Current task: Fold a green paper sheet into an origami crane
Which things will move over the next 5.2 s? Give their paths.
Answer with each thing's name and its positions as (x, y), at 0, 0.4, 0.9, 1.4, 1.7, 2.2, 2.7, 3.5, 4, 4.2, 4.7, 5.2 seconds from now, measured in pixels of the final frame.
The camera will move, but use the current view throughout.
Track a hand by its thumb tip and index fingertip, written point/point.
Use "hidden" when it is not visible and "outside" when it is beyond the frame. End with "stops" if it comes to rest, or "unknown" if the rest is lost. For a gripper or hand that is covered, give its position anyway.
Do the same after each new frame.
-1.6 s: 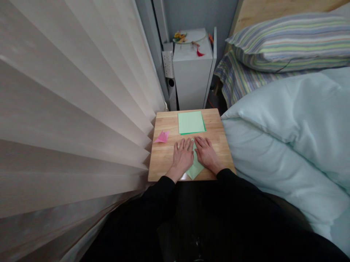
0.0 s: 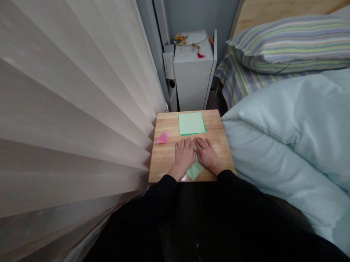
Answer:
creased light green paper sheet: (196, 166) (195, 165) (193, 164) (194, 167) (204, 150) (217, 162) (212, 157) (209, 152) (210, 158) (208, 158) (207, 160) (206, 157)
left hand: (194, 150)/(195, 141) (192, 149)/(193, 143) (190, 147)/(188, 146) (191, 151)/(191, 152) (199, 135)/(199, 135) (219, 136)/(210, 135) (212, 131)/(208, 136) (208, 129)/(206, 138) (212, 126)/(204, 130) (205, 126)/(203, 131) (202, 127)/(202, 133) (207, 125)/(202, 129)
right hand: (196, 150)/(193, 141) (197, 150)/(193, 141) (196, 151)/(193, 141) (195, 149)/(194, 138) (200, 134)/(200, 127) (207, 130)/(213, 129) (205, 130)/(208, 133) (206, 125)/(209, 133) (205, 130)/(207, 135) (203, 134)/(207, 139) (203, 136)/(205, 143) (205, 135)/(206, 142)

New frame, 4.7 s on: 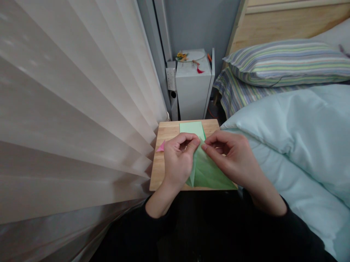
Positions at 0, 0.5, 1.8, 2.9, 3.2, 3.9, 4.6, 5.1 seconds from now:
creased light green paper sheet: (206, 169) (206, 166) (214, 164) (213, 166) (213, 166) (214, 167) (215, 169) (216, 178)
left hand: (201, 138)/(201, 143) (206, 136)/(202, 139) (212, 141)/(209, 145) (216, 143)/(213, 150) (219, 146)/(214, 152) (215, 142)/(211, 147) (217, 144)/(213, 151) (210, 145)/(210, 154)
right hand: (202, 146)/(205, 152) (204, 145)/(206, 152) (209, 139)/(215, 143) (205, 139)/(212, 144) (209, 133)/(219, 149) (210, 140)/(213, 146) (209, 136)/(217, 142) (205, 141)/(217, 147)

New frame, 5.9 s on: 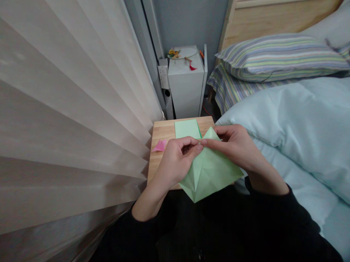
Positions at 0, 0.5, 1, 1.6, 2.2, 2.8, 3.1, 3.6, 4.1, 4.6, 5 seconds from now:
creased light green paper sheet: (209, 167) (209, 169) (206, 163) (208, 172) (207, 168) (207, 166) (205, 166) (205, 165) (207, 165) (209, 161) (208, 157)
left hand: (210, 146)/(204, 152) (206, 146)/(203, 152) (200, 143)/(199, 154) (210, 147)/(200, 157) (214, 149)/(202, 153) (213, 149)/(200, 154) (212, 148)/(200, 155) (209, 150)/(197, 155) (208, 149)/(198, 155) (202, 147)/(197, 155) (204, 145)/(199, 149)
right hand: (199, 143)/(209, 148) (197, 143)/(207, 147) (197, 141)/(210, 149) (197, 143)/(207, 148) (197, 142)/(205, 147) (198, 135)/(214, 148) (200, 132)/(219, 146) (195, 140)/(211, 149) (196, 141)/(210, 149) (203, 138)/(211, 144) (202, 134)/(210, 140)

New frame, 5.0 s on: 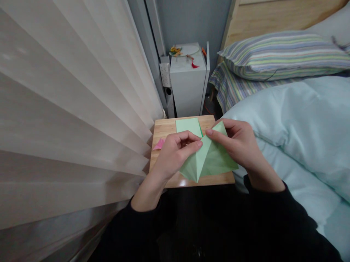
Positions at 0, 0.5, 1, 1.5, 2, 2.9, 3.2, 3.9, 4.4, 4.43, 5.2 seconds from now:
creased light green paper sheet: (210, 156) (208, 156) (209, 155) (212, 156) (208, 158) (221, 141) (222, 148) (220, 155) (194, 169) (196, 172) (209, 159)
left hand: (205, 143)/(201, 147) (198, 147)/(194, 151) (194, 145)/(200, 145) (207, 145)/(206, 143) (200, 138)/(209, 132) (202, 143)/(200, 145) (201, 147)/(205, 150) (207, 155)/(208, 161) (206, 159)/(204, 156) (206, 160)/(205, 156) (215, 150)/(211, 147)
right hand: (204, 132)/(212, 138) (202, 133)/(212, 141) (205, 130)/(215, 139) (207, 127)/(216, 136) (207, 127)/(213, 134) (210, 145)/(209, 134) (209, 153)/(208, 144) (208, 160)/(212, 157) (206, 167)/(214, 168) (205, 167)/(213, 168) (206, 142)/(213, 144)

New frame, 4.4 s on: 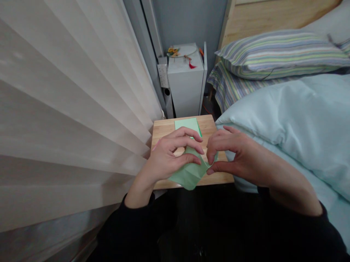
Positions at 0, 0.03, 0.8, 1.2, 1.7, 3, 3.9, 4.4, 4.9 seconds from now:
creased light green paper sheet: (192, 169) (194, 172) (207, 159) (201, 148) (198, 145) (199, 140) stops
left hand: (203, 159)/(202, 156) (204, 160)/(202, 156) (212, 150)/(208, 147) (201, 141)/(198, 136) (204, 142)/(199, 141) (200, 141)/(200, 144) (196, 139)/(193, 143) (194, 141)/(195, 143) (199, 141)/(193, 144)
right hand: (204, 167)/(212, 167) (204, 167)/(211, 168) (203, 142)/(210, 145) (207, 140)/(209, 136) (204, 139)/(210, 144) (203, 145)/(208, 145) (209, 141)/(212, 141) (210, 140)/(212, 146) (212, 138)/(214, 142)

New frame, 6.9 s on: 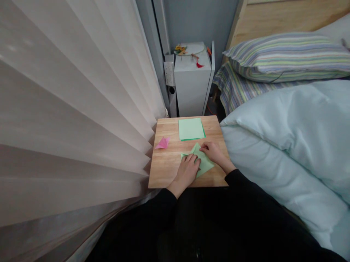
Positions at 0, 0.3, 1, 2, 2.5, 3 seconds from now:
creased light green paper sheet: (201, 162) (198, 159) (193, 159) (193, 153) (195, 149) (199, 148)
left hand: (199, 168)/(201, 163) (199, 166)/(194, 150) (190, 166)/(186, 152) (182, 153)/(183, 148) (180, 148)/(181, 145) (190, 153)/(188, 139)
right hand: (201, 149)/(201, 151) (202, 151)/(200, 145) (200, 154)/(201, 142) (206, 151)/(207, 151) (205, 159)/(202, 138) (203, 147)/(202, 140)

